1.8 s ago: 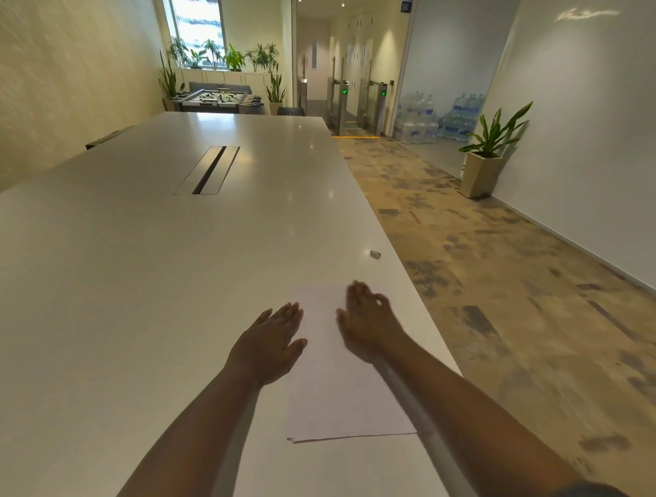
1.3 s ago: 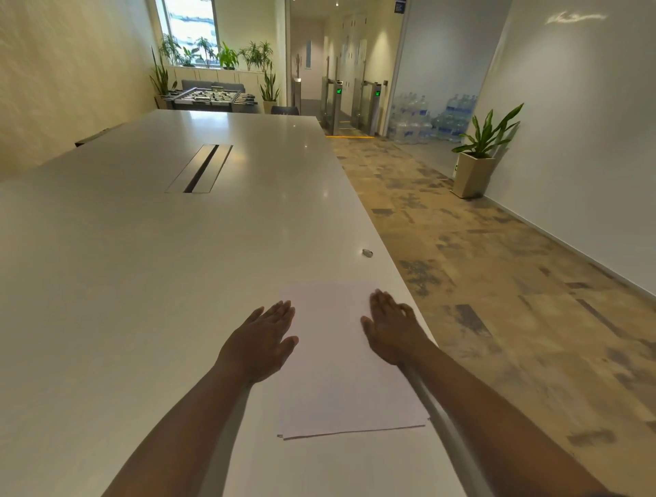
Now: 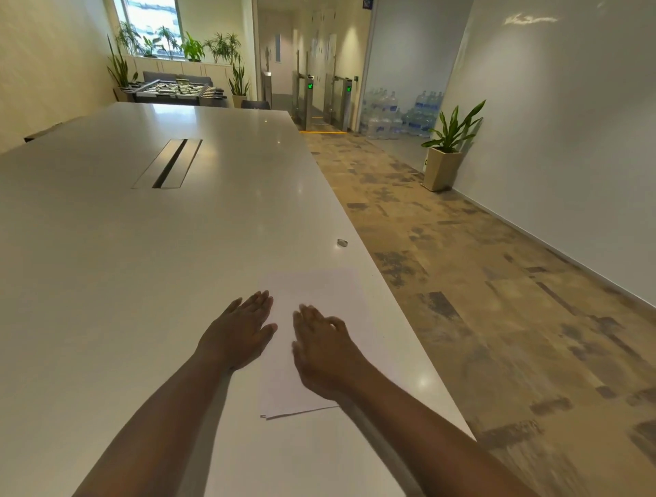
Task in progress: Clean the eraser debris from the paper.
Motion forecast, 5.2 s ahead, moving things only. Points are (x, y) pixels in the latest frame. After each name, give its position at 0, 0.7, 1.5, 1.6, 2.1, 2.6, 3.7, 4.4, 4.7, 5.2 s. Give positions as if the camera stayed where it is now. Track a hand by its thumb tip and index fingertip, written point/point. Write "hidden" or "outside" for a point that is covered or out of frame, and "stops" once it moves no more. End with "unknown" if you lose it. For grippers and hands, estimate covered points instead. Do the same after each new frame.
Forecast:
right hand: (298, 339)/(300, 309) (321, 336)/(331, 308) (286, 321)/(294, 299) (274, 323)/(281, 300) (304, 303)/(322, 282) (327, 298)/(349, 281) (296, 307)/(303, 285) (318, 300)/(329, 278) (320, 300)/(329, 280) (305, 312)/(319, 290)

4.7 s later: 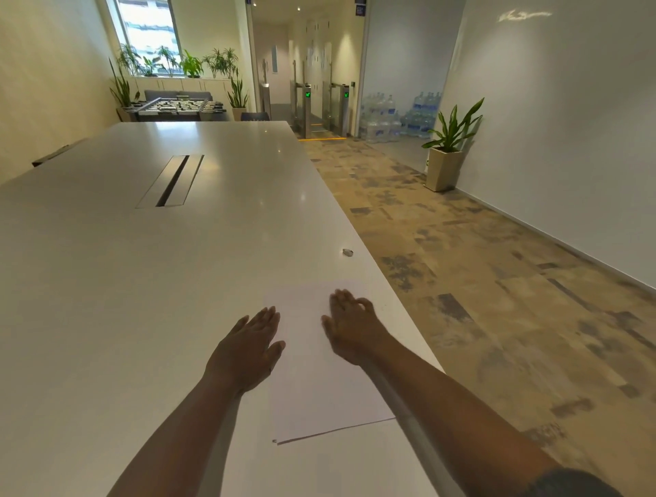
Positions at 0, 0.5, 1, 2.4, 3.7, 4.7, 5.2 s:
left hand: (278, 340)/(277, 308) (279, 341)/(277, 310) (278, 341)/(276, 310) (278, 341)/(276, 311) (273, 327)/(267, 301) (309, 333)/(306, 307) (312, 334)/(306, 305)
right hand: (328, 314)/(336, 292) (314, 329)/(326, 304) (371, 331)/(383, 306) (315, 398)/(316, 354) (367, 337)/(362, 327) (379, 336)/(390, 310) (360, 317)/(371, 294)

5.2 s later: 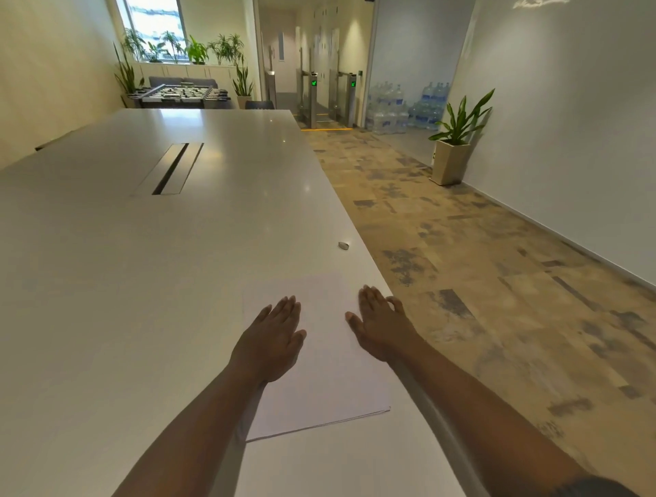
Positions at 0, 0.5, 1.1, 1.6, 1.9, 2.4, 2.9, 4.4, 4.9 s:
right hand: (351, 313)/(364, 289) (334, 294)/(346, 274) (336, 296)/(348, 275) (340, 311)/(345, 285) (353, 300)/(366, 280) (344, 298)/(360, 274) (341, 300)/(354, 278) (347, 332)/(352, 300) (359, 321)/(374, 294)

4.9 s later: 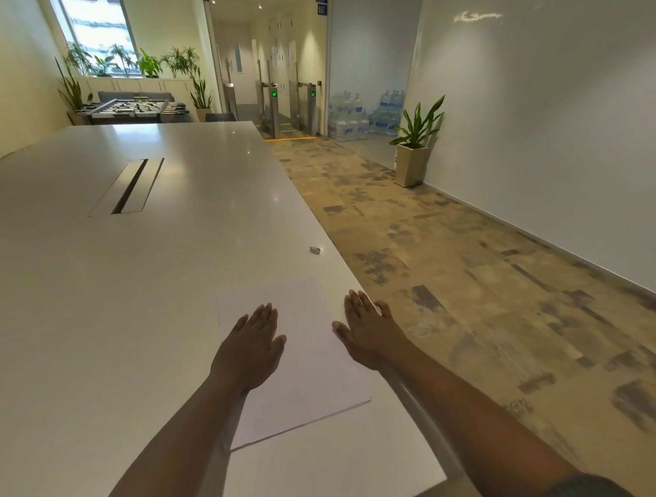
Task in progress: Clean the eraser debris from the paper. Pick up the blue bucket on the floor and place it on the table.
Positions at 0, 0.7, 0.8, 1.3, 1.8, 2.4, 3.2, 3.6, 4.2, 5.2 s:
blue plastic bucket: hidden hidden hidden (399, 445) (399, 445) (399, 445) (399, 445) (399, 445) (396, 440) (444, 328)
left hand: (279, 335)/(272, 306) (289, 322)/(284, 298) (294, 321)/(288, 297) (340, 313)/(324, 291) (379, 302)/(362, 283) (419, 299)/(407, 295) (398, 369)/(389, 369) (380, 424)/(377, 426) (379, 455)/(376, 449) (414, 340)/(414, 334)
right hand: (335, 320)/(348, 293) (351, 318)/(344, 301) (362, 316)/(352, 301) (407, 301)/(393, 286) (429, 298)/(419, 287) (457, 295)/(446, 288) (442, 367)/(435, 362) (429, 419)/(423, 415) (424, 444)/(421, 440) (477, 333)/(478, 330)

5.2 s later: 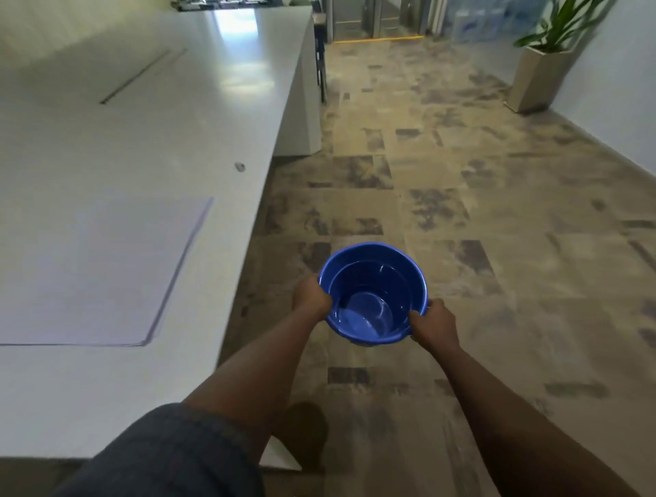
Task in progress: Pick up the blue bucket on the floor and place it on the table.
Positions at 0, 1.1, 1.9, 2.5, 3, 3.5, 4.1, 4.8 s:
blue plastic bucket: (372, 294) (313, 305) (296, 302) (295, 282) (296, 265) (299, 260) (301, 249) (300, 248)
left hand: (327, 297)/(330, 290) (298, 279)/(288, 241) (252, 274)/(217, 242) (241, 249)/(215, 221) (262, 237)/(248, 207) (286, 239)/(282, 209) (286, 224)/(284, 199) (266, 218)/(235, 195)
right hand: (411, 313)/(422, 309) (354, 312)/(365, 300) (335, 310)/(345, 295) (331, 291)/(340, 279) (328, 274)/(339, 263) (330, 268)/(341, 259) (333, 257)/(344, 248) (333, 257)/(345, 246)

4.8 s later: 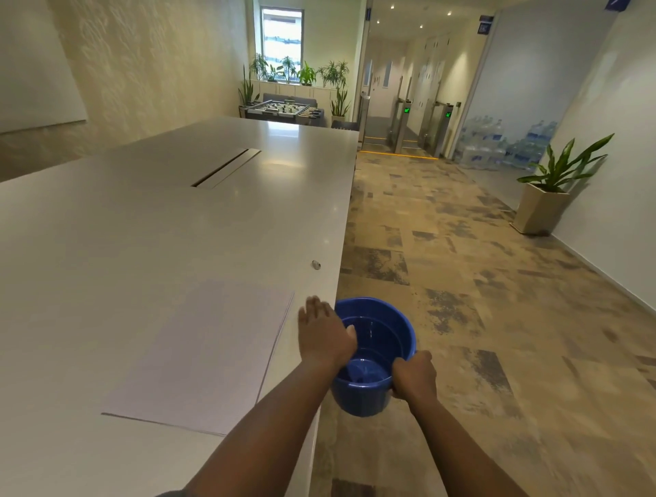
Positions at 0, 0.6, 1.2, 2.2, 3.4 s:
blue plastic bucket: (369, 353) (376, 364) (375, 386) (411, 401) outside
left hand: (350, 322)/(322, 296) (366, 344)/(372, 345) (339, 357)/(305, 330) (358, 394)/(359, 387) outside/(340, 490)
right hand: (401, 367)/(410, 357) (412, 380)/(420, 370) (411, 402)/(415, 387) (464, 432)/(467, 413) outside

